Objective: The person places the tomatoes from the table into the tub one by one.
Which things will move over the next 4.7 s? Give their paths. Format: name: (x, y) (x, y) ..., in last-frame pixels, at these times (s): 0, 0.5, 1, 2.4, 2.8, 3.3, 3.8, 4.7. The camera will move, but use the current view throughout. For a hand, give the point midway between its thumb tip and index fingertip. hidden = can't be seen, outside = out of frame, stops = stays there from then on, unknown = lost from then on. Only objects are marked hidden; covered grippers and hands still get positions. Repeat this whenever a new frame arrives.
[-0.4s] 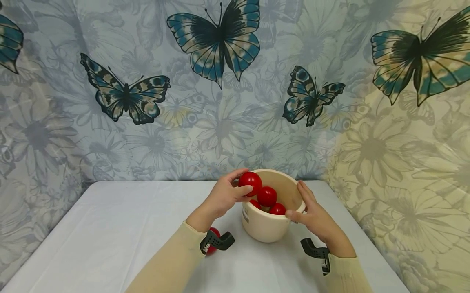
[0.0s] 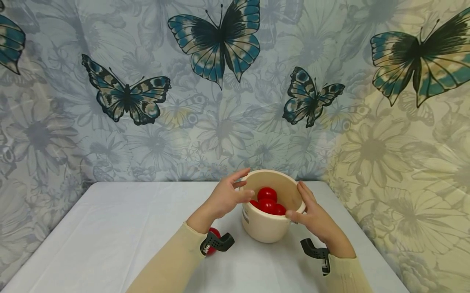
red tomato: (209, 241) (209, 241) (209, 241) (214, 241) (222, 242) (218, 237) (207, 224) (217, 182)
left hand: (259, 181) (234, 182) (198, 214) (224, 237) (234, 240) (227, 232) (211, 221) (222, 178)

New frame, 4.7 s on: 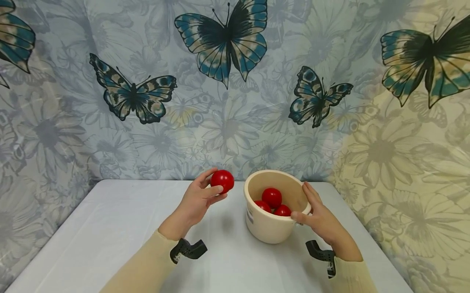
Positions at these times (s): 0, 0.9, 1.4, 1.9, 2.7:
red tomato: (222, 182) (265, 184) (267, 185) (268, 186) hidden
left hand: (227, 178) (274, 180) stops

